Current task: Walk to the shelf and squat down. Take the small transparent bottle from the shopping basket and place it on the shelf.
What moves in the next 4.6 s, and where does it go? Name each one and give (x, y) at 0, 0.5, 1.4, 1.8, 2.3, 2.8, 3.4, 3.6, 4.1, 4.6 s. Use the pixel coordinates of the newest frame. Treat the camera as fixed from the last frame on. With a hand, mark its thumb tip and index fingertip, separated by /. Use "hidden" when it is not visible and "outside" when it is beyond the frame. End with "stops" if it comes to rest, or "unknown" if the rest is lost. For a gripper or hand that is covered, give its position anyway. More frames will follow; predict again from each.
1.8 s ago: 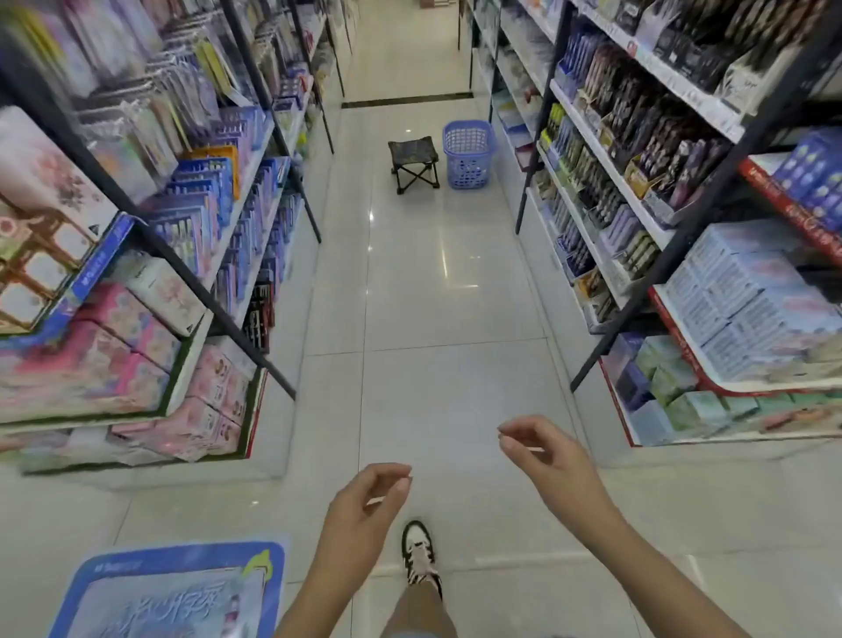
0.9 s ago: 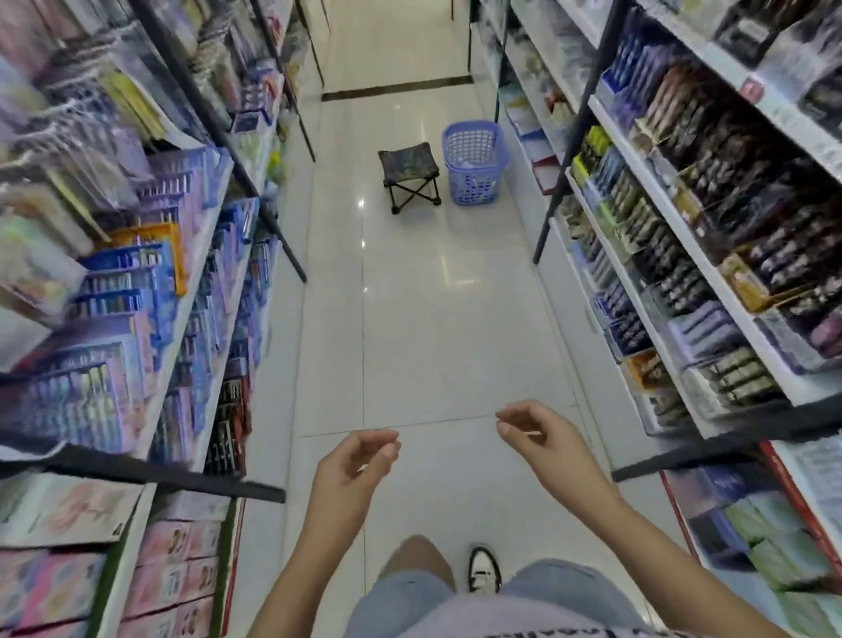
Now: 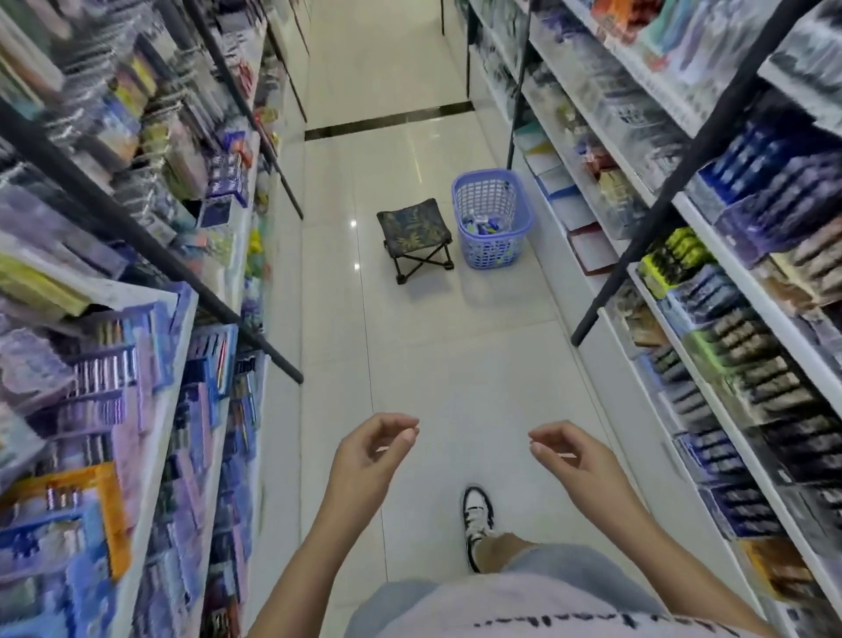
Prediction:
left hand: (411, 433)/(418, 427) (384, 261)/(388, 252) (383, 95)/(388, 88) (409, 60)/(413, 57) (479, 68)/(481, 71) (497, 142)/(493, 143) (499, 216)/(495, 215) (498, 226)/(496, 227) (497, 224)/(492, 233) (492, 226)/(491, 233)
right hand: (533, 447)/(529, 442) (444, 244)/(442, 240) (425, 77)/(422, 72) (442, 87)/(440, 80) (499, 103)/(499, 97) (516, 159)/(515, 163) (502, 229)/(507, 229) (501, 230)/(508, 230) (499, 228)/(503, 237) (491, 228)/(489, 234)

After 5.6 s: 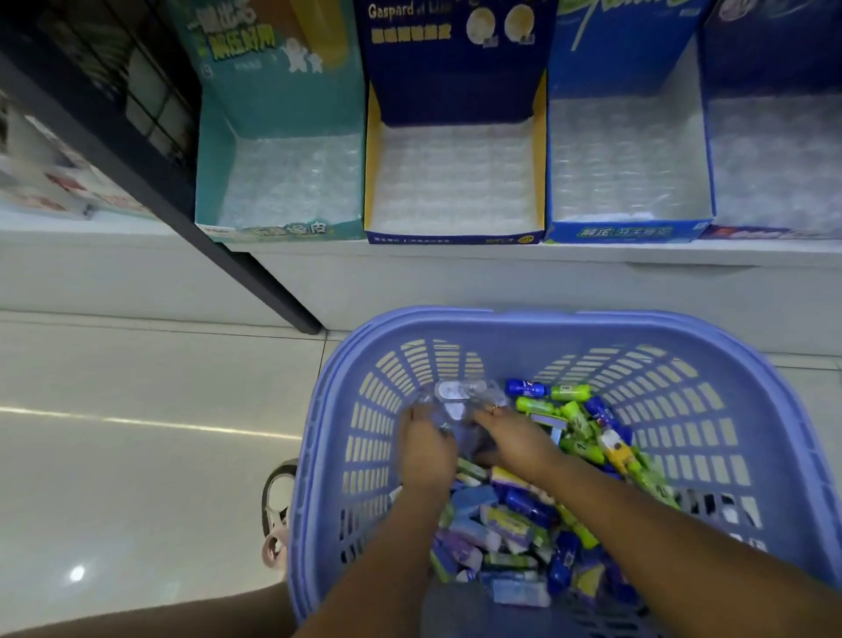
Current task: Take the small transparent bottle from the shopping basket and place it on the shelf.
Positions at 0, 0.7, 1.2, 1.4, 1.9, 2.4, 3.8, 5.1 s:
small transparent bottle: hidden (551, 388) outside outside outside outside hidden hidden
small transparent bottle: hidden (488, 409) outside outside (825, 170) outside hidden hidden
left hand: (436, 429)/(435, 412) (497, 418)/(490, 426) outside outside outside outside outside (453, 402)/(438, 389)
right hand: (473, 456)/(465, 417) (551, 395)/(530, 383) outside outside outside outside outside (463, 403)/(470, 391)

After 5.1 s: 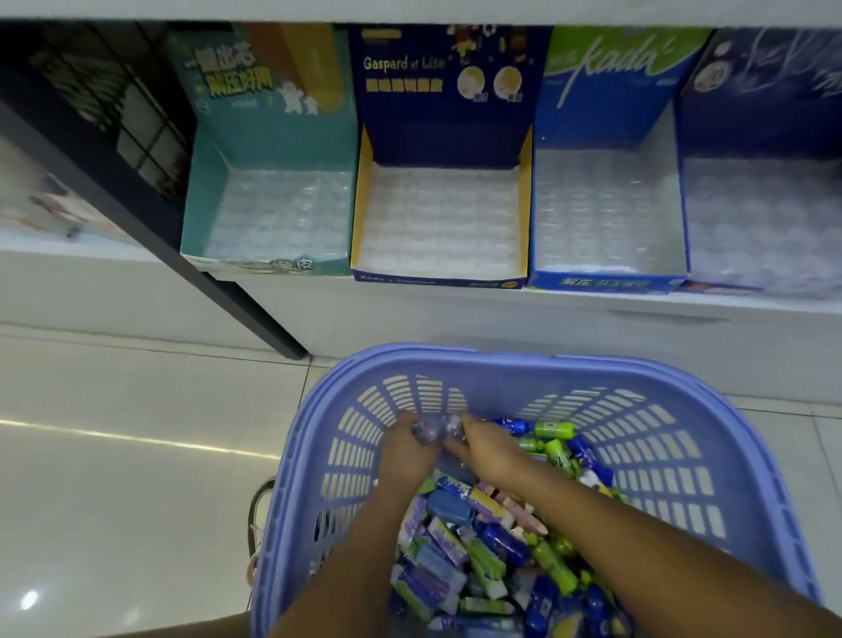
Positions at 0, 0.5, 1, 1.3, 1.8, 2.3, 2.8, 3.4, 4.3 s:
small transparent bottle: (454, 426) (562, 364) outside outside hidden hidden hidden outside outside
bunch of small transparent bottles: (428, 429) (559, 432) outside outside outside outside outside outside outside
left hand: (434, 436)/(421, 422) (576, 414)/(579, 402) outside outside outside outside outside outside outside
right hand: (445, 438)/(452, 425) (545, 387)/(560, 384) outside outside outside outside outside outside outside

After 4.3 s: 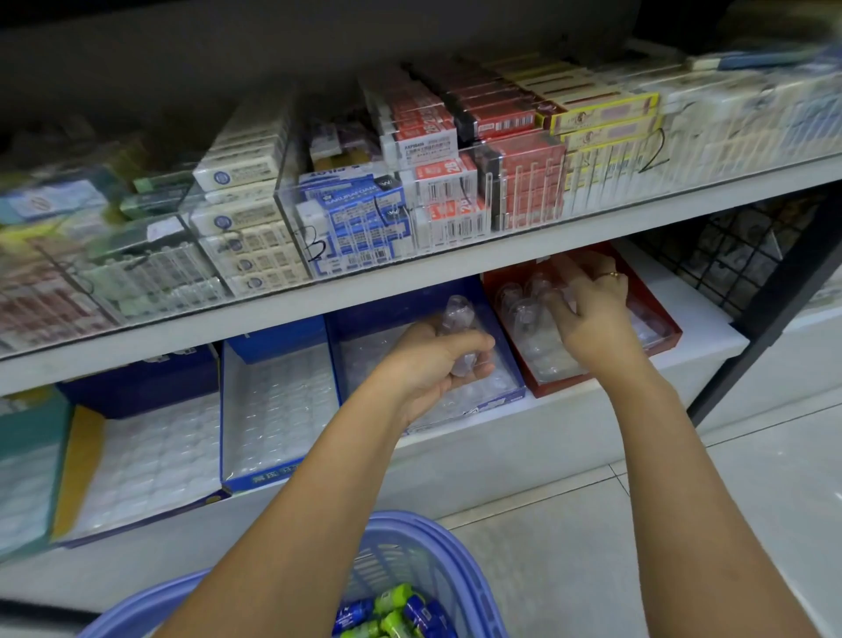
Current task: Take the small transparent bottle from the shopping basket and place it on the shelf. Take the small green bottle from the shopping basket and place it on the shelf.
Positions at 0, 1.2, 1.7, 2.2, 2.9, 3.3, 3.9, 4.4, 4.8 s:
bunch of small transparent bottles: (460, 329) (462, 332) (459, 329) (546, 285) (558, 329) (554, 322) stops
left hand: (495, 339)/(483, 322) (464, 308)/(468, 314) (462, 305)/(471, 313) (532, 287)/(544, 273) (517, 374)/(523, 315) (331, 585)/(350, 579) outside/(328, 635) outside/(365, 628) outside
right hand: (544, 291)/(541, 262) (529, 327)/(553, 319) (527, 318)/(551, 309) (557, 278)/(560, 269) (548, 329)/(565, 312) (366, 563)/(377, 558) (384, 624)/(382, 579) (402, 635)/(404, 591) outside/(391, 636)

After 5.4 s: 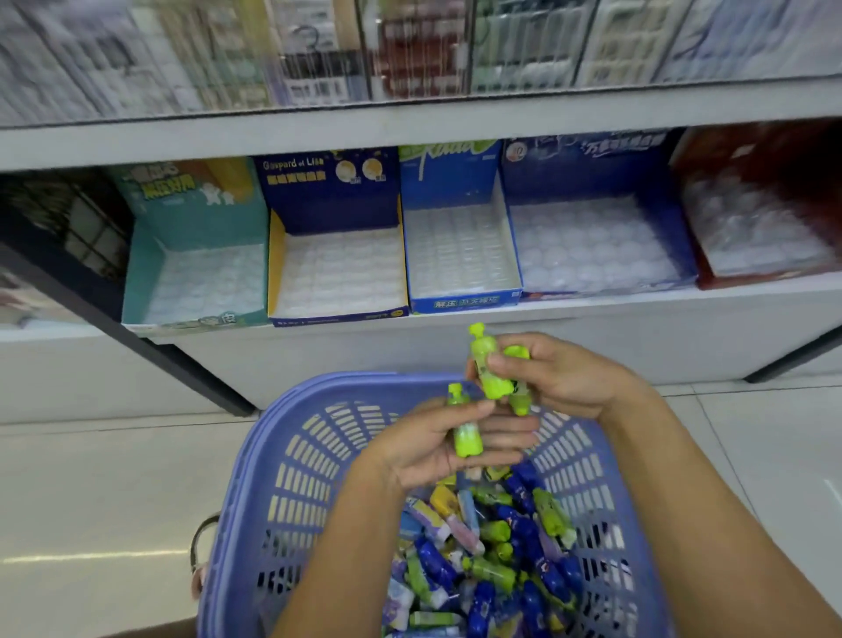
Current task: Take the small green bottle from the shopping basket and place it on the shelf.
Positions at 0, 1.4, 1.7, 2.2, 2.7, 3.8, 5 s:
small green bottle: (489, 363) (521, 190) stops
small green bottle: (518, 379) (504, 233) (510, 228) (552, 181) (539, 192) stops
small green bottle: (463, 421) (463, 261) (469, 251) (484, 249) (480, 240) (573, 188) (565, 192)
left hand: (494, 402)/(525, 410) (503, 240)/(495, 260) (508, 232)/(502, 258) (508, 206)/(505, 249) (472, 225)/(510, 235) (591, 297)/(578, 255) (470, 533)/(469, 489)
right hand: (477, 356)/(463, 374) (517, 196)/(521, 202) (540, 232)/(510, 197) (555, 179)/(556, 182) (538, 191)/(545, 195) (590, 179)/(590, 175) (506, 484)/(516, 470)

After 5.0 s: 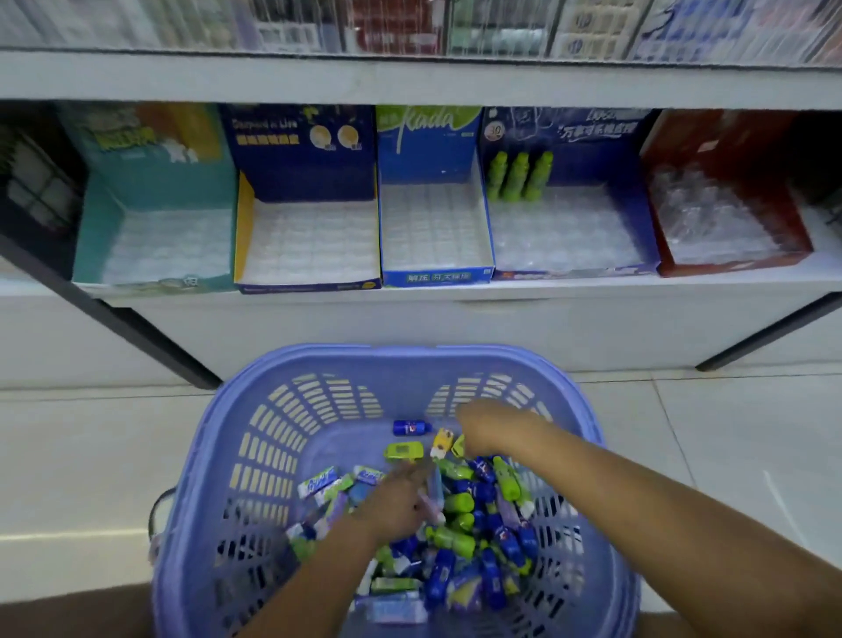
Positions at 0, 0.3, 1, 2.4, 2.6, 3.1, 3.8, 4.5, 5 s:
small blue bottle: hidden hidden hidden (512, 249) (517, 248) (519, 214) (595, 173) (585, 176) (585, 178)
small blue bottle: hidden hidden (426, 460) (469, 256) (473, 254) (476, 227) (514, 230) (526, 241) (539, 245)
left hand: (431, 507)/(433, 466) (424, 499)/(429, 455) (424, 465)/(421, 466) (513, 250)/(514, 243) (515, 249)/(518, 241) (517, 215)/(512, 211) (543, 229)/(541, 235) (531, 224)/(546, 237) (549, 232)/(552, 243)
right hand: (468, 460)/(478, 446) (484, 512)/(458, 437) (445, 475)/(430, 467) (559, 173)/(567, 176) (551, 173)/(566, 171) (561, 168)/(547, 161) (607, 168)/(604, 167) (601, 164)/(597, 156) (598, 173)/(599, 174)

